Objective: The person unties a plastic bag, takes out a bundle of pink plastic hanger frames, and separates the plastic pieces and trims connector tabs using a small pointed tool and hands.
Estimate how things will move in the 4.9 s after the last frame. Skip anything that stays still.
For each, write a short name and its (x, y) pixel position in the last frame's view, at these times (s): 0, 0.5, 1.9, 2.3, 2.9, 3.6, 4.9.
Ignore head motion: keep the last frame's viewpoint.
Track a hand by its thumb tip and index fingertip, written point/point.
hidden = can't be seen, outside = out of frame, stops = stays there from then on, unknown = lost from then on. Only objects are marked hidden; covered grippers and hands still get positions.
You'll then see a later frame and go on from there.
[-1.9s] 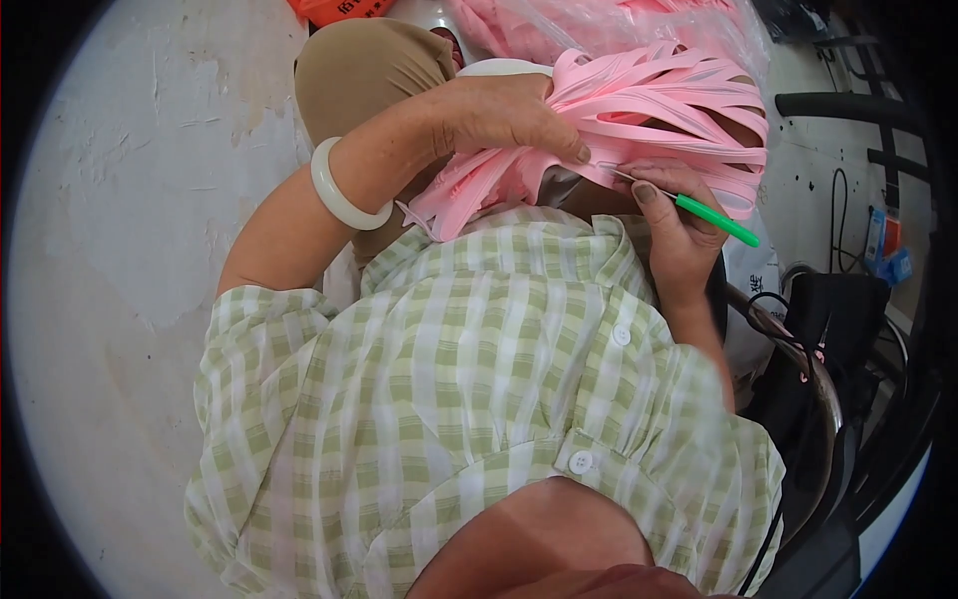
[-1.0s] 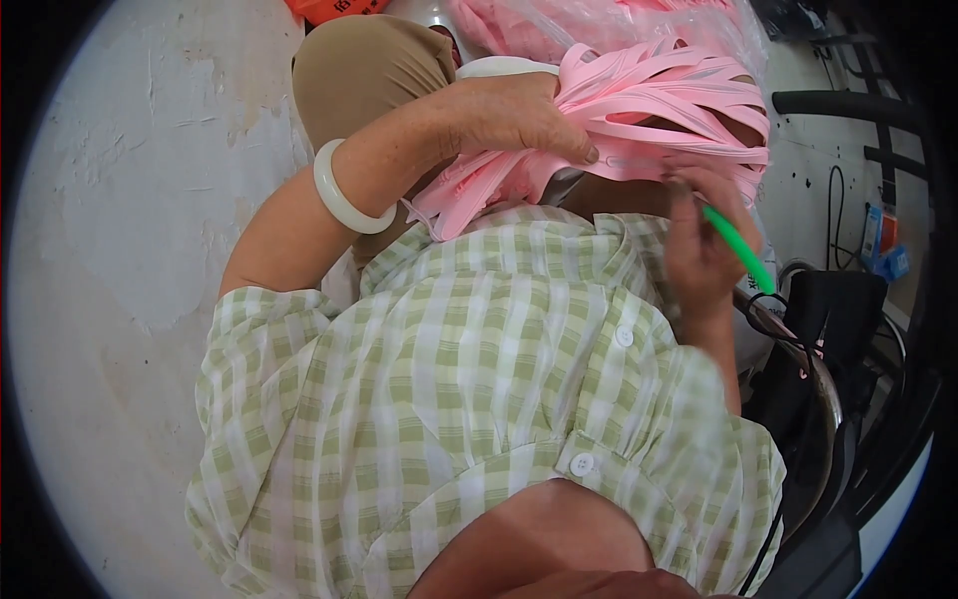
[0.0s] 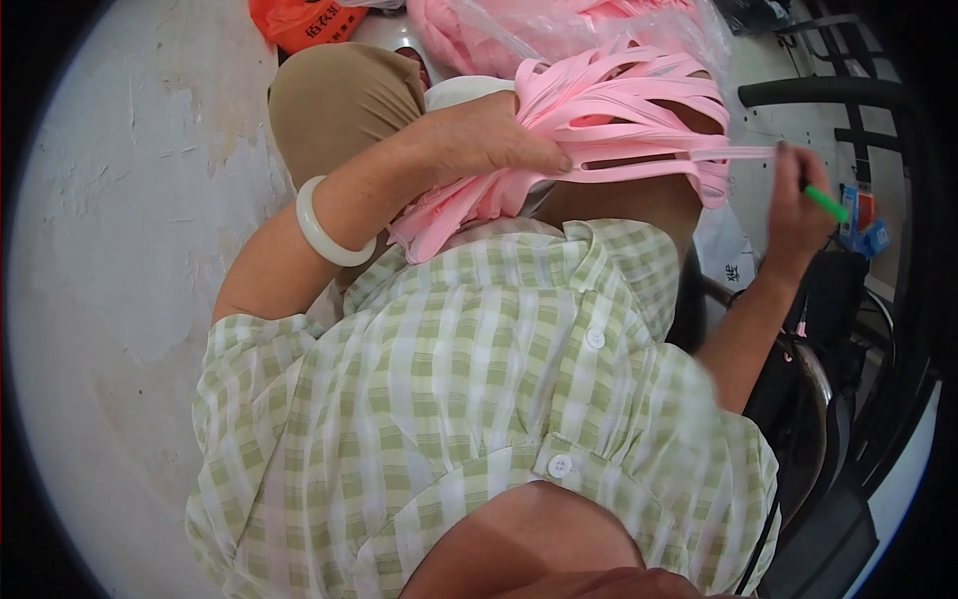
bundle of pink plastic frames: (587, 127) (588, 131) (517, 95) (536, 150) (432, 170) (408, 174) (378, 197)
green-handled pointed tool: (822, 201) (863, 172) (727, 117) (856, 276) (676, 93) (775, 45) (367, 5)
left hand: (569, 168)/(581, 131) (527, 188)/(543, 135) (459, 65)/(482, 27) (392, 163)/(445, 75) (318, 116)/(325, 74) (259, 90)/(277, 81) (273, 72)/(277, 69)
right hand: (786, 145)/(784, 151) (842, 158)/(842, 170) (690, 108)/(686, 123) (819, 217)/(816, 230) (653, 104)/(660, 90) outside/(673, 14) (288, 52)/(284, 39)

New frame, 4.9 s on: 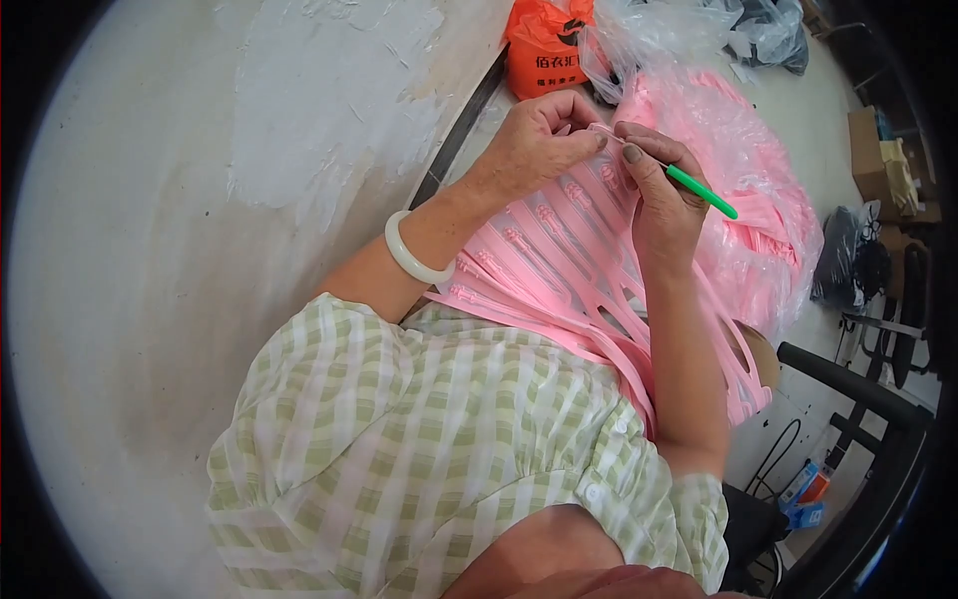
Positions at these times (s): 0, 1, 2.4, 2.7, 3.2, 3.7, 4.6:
bundle of pink plastic frames: (587, 273) (584, 276) (590, 274) (590, 278) (600, 281) (612, 284) (588, 279)
green-handled pointed tool: (690, 184) (666, 205) (698, 182) (684, 204) (711, 158) (803, 141) (641, 272)
left hand: (601, 138)/(600, 135) (592, 141)/(582, 142) (604, 147)/(598, 140) (600, 146)/(595, 139) (616, 171)/(616, 163) (620, 154)/(626, 144) (588, 111)/(591, 129)
right hand: (631, 150)/(634, 137) (614, 156)/(616, 149) (644, 152)/(640, 145) (627, 154)/(628, 150) (648, 126)/(653, 119) (750, 123)/(737, 108) (616, 174)/(622, 177)

